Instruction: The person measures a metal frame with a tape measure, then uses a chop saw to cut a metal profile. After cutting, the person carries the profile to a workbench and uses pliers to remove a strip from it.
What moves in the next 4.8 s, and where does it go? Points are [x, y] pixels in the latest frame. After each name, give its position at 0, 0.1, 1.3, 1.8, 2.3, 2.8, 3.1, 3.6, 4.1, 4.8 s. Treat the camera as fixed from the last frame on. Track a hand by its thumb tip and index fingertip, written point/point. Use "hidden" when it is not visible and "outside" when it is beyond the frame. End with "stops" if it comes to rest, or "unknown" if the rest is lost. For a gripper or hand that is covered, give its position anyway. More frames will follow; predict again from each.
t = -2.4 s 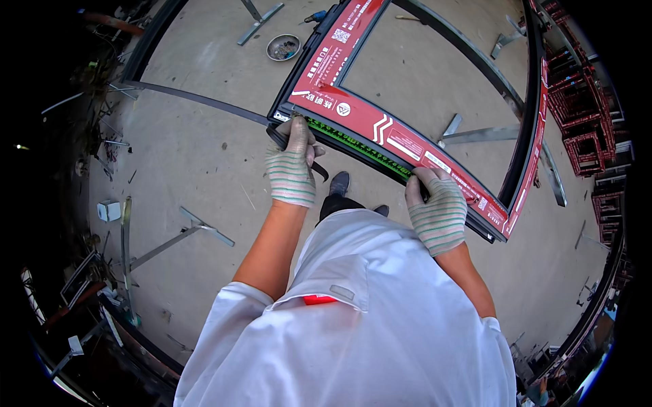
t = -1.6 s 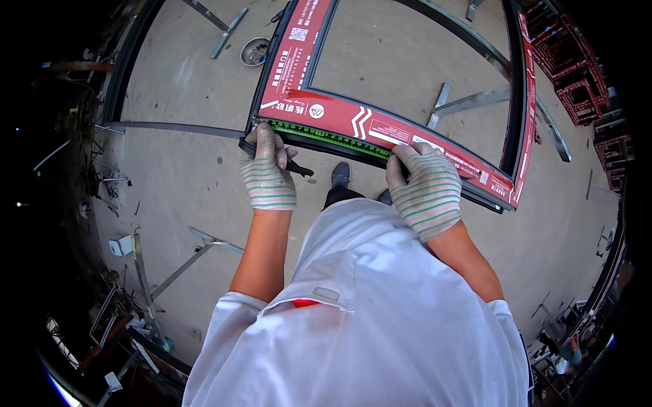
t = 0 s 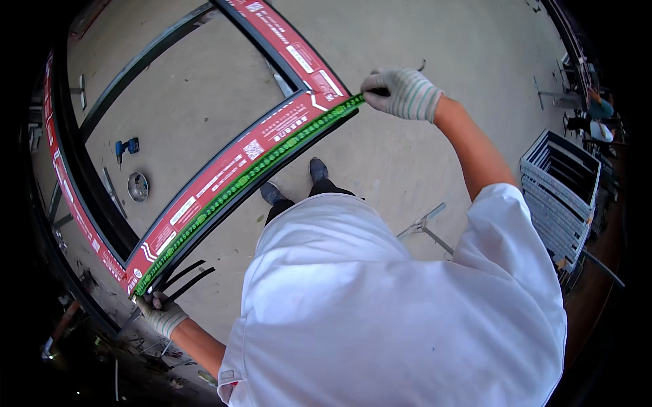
green tape measure: [244, 179] [248, 177] [261, 168] stops
right hand: [374, 99]/[371, 95] [373, 97]/[370, 93] [363, 101]/[366, 101] [360, 101]/[364, 99] stops

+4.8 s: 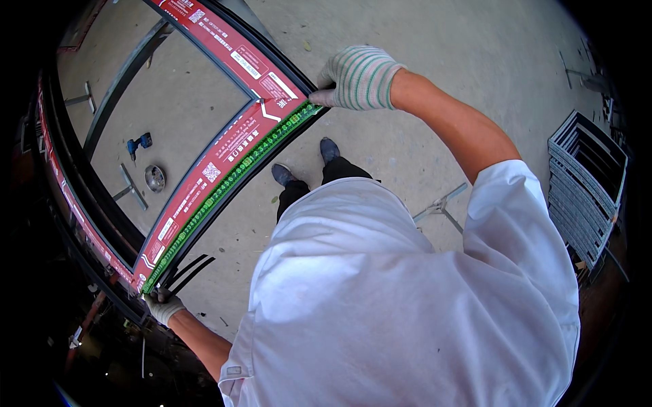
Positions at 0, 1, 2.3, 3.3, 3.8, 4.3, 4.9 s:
green tape measure: [236, 173] [213, 199] [164, 306] [147, 333] [142, 327] [133, 318] [104, 300]
short black rubber strips: [186, 272] [190, 264] [232, 306] [194, 323] [183, 333] [172, 358] [158, 334]
left hand: [142, 295]/[148, 293] [145, 290]/[152, 286] [224, 316]/[230, 307] [190, 332]/[196, 328] [181, 340]/[186, 337] [173, 361]/[178, 362] [148, 308]/[151, 307]
right hand: [318, 99]/[331, 90] [327, 91]/[345, 82] [157, 267]/[159, 261] [117, 305]/[117, 302] [120, 315]/[120, 311] [117, 302]/[117, 297] [94, 285]/[95, 280]

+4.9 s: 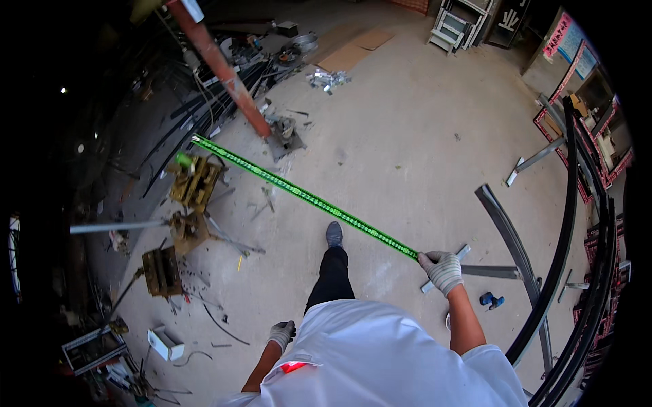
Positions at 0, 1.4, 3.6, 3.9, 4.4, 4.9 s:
green tape measure: [314, 200] [372, 23] outside outside [288, 5] [265, 10]
left hand: [292, 319]/[292, 324] [329, 107]/[330, 113] [337, 13]/[340, 13] [326, 1]/[329, 2] [307, 7]/[310, 8] [282, 9]/[285, 10]
right hand: [421, 257]/[427, 260] [422, 42]/[428, 51] outside outside outside outside

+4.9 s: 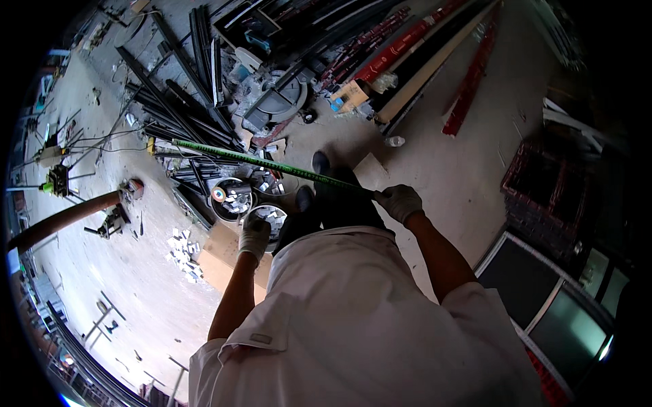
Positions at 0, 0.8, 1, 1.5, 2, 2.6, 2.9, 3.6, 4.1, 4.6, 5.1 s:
green tape measure: [277, 167] [293, 121] [286, 125] [269, 126] [270, 118] [267, 118] [263, 116] [261, 130] [253, 134] [254, 130] [256, 126]
long black metal profile: hidden hidden hidden hidden [310, 62] [308, 71] [293, 89] [269, 107] [262, 115] [264, 112] [270, 105]
left hand: [268, 224]/[270, 228] [331, 195]/[326, 203] [340, 192]/[336, 201] [296, 131]/[296, 131] [283, 97]/[278, 91] [260, 120]/[259, 120] [226, 162]/[223, 161] [240, 151]/[242, 152] [246, 149]/[245, 150] [248, 147]/[246, 148] [245, 141]/[239, 137]
right hand: [376, 194]/[384, 199] [361, 95]/[369, 95] [349, 98]/[357, 99] [317, 99]/[325, 99] [306, 89]/[311, 88] [309, 86]/[314, 84] [315, 84]/[320, 81] [306, 91]/[310, 88] [290, 93]/[294, 89] stops

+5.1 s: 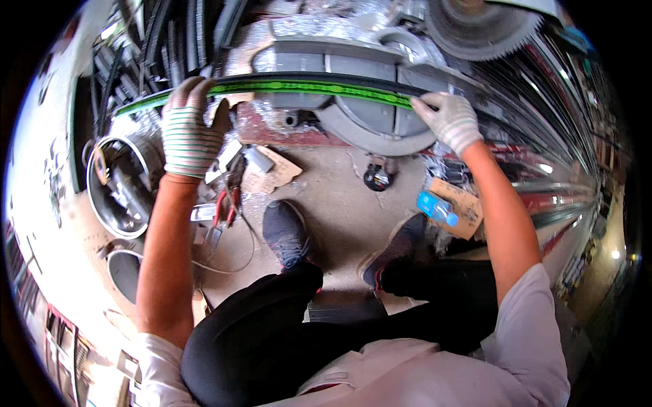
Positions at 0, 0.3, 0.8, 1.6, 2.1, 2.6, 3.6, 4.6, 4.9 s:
green tape measure: [280, 86] [283, 83] [287, 79] [278, 88] [278, 84] [275, 77] [290, 78] [290, 66] [290, 64]
long black metal profile: [362, 82] [375, 84] [376, 82] [371, 89] [369, 86] [378, 80] [388, 82] [387, 69] [386, 66]
left hand: [220, 100]/[214, 78] [231, 93]/[232, 60] [230, 86]/[231, 74] [225, 98]/[224, 89] [220, 95]/[221, 85] [230, 85]/[231, 78] [230, 88]/[231, 76] [227, 72]/[231, 59] [228, 68]/[231, 56]
right hand: [414, 102]/[422, 104] [409, 100]/[418, 101] [407, 98]/[417, 95] [401, 99]/[412, 97] [401, 95]/[411, 99] [410, 91]/[420, 95] [435, 97]/[447, 86] [432, 88]/[445, 85] [432, 86]/[445, 83]

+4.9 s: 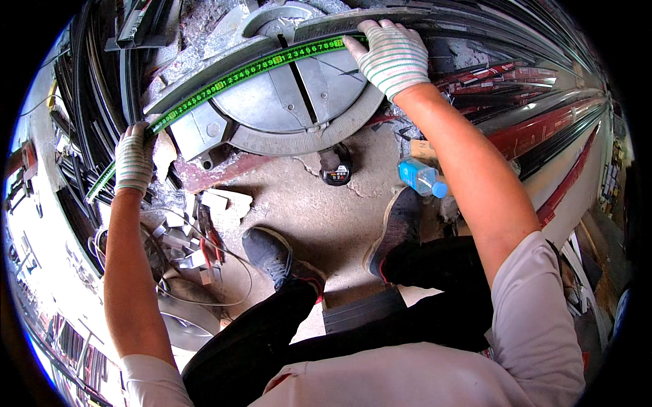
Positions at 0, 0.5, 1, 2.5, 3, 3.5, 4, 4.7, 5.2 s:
left hand: [150, 136]/[147, 125] [149, 136]/[146, 123] [160, 132]/[154, 116] [167, 117]/[167, 114] stops
right hand: [346, 40]/[365, 28] [346, 39]/[369, 26] [346, 38]/[369, 25] [348, 39]/[369, 25] [357, 44]/[376, 22] outside [380, 65]/[399, 27] [370, 54]/[394, 22] [368, 53]/[392, 22]

